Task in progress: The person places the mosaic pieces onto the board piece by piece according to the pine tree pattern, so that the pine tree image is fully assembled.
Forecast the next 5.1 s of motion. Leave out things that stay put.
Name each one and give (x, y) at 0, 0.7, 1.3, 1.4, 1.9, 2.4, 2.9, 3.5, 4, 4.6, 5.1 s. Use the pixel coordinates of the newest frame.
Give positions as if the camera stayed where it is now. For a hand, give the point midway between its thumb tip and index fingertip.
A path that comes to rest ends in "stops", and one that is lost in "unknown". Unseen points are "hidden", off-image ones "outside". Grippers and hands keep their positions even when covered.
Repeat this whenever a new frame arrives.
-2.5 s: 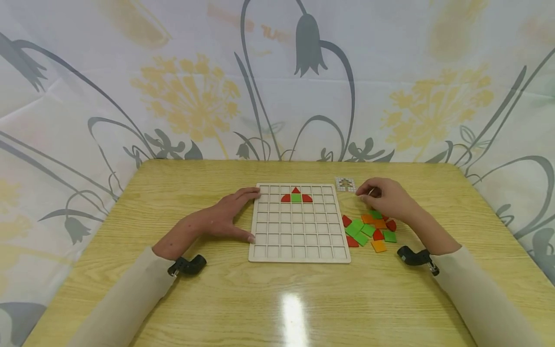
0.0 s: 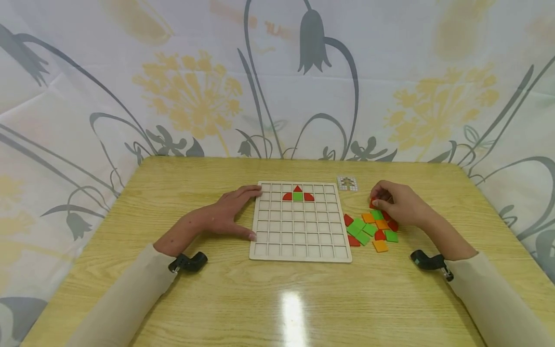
red quarter-circle tile: (374, 203) (349, 201) (333, 204) (332, 204) (322, 205) stops
right hand: (372, 201) (348, 198) (334, 201) (332, 201) (323, 201) (321, 202) (321, 202) (327, 200) (337, 203) (345, 217) (348, 216)

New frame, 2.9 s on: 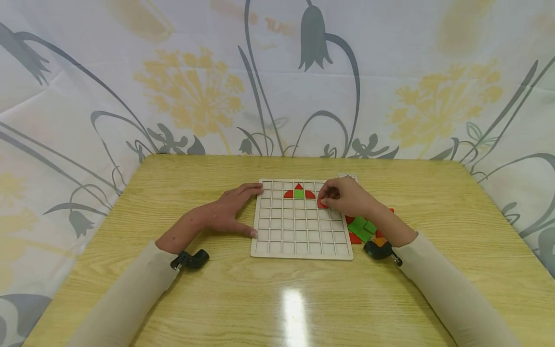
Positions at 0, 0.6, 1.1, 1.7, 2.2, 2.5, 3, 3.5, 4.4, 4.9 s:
red quarter-circle tile: (349, 220) (349, 220) (349, 220) (349, 220) (349, 218) (349, 217) (350, 214) (351, 214) (330, 201) (312, 200)
right hand: (322, 200) (328, 198) (339, 201) (347, 215) (349, 214) (348, 217) (351, 213) (351, 214) (331, 201) (314, 199)

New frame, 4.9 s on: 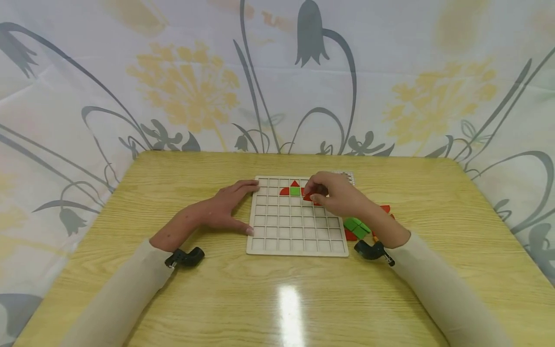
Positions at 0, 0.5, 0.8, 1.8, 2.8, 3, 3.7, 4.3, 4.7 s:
red quarter-circle tile: (308, 198) (292, 198) (282, 200) (275, 201) stops
right hand: (310, 196) (296, 196) (286, 196) (277, 198) (276, 200) (275, 200) (282, 200) (310, 202) (328, 211)

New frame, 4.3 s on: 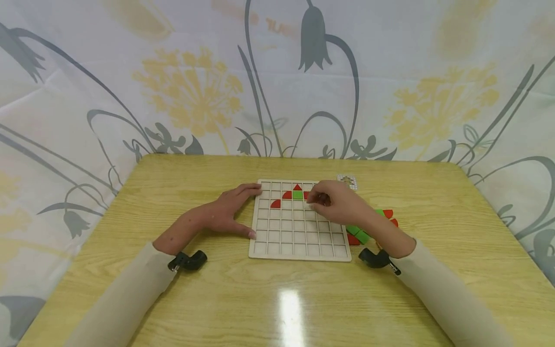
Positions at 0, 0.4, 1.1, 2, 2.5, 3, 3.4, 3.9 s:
green square tile: (352, 229) (352, 229) (352, 229) (352, 225) (352, 224) (352, 221) (347, 216) (337, 216)
right hand: (312, 206) (330, 214) (352, 226) (351, 226) (351, 225) (350, 222) (346, 217) (337, 213)

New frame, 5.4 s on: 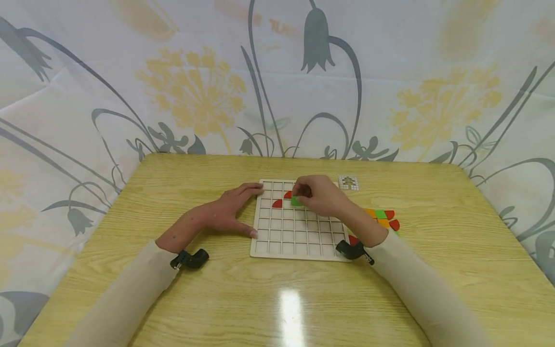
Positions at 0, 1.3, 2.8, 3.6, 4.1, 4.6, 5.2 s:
green square tile: (364, 238) (364, 238) (364, 238) (364, 238) (365, 236) (364, 236) (352, 226)
right hand: (297, 199) (292, 200) (343, 224) (362, 236) (363, 237) (362, 236) (352, 223)

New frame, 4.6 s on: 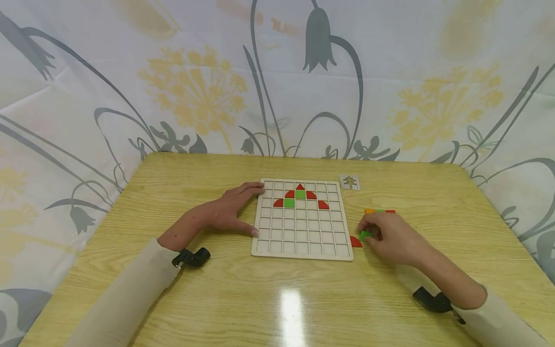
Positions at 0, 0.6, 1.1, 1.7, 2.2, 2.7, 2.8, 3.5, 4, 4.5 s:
green square tile: (365, 235) (353, 226) (339, 215) (323, 205) (314, 203) stops
right hand: (363, 236) (354, 222) (340, 213) (325, 202) (317, 199) (315, 200) (314, 201) (319, 201) (337, 208) (354, 219)

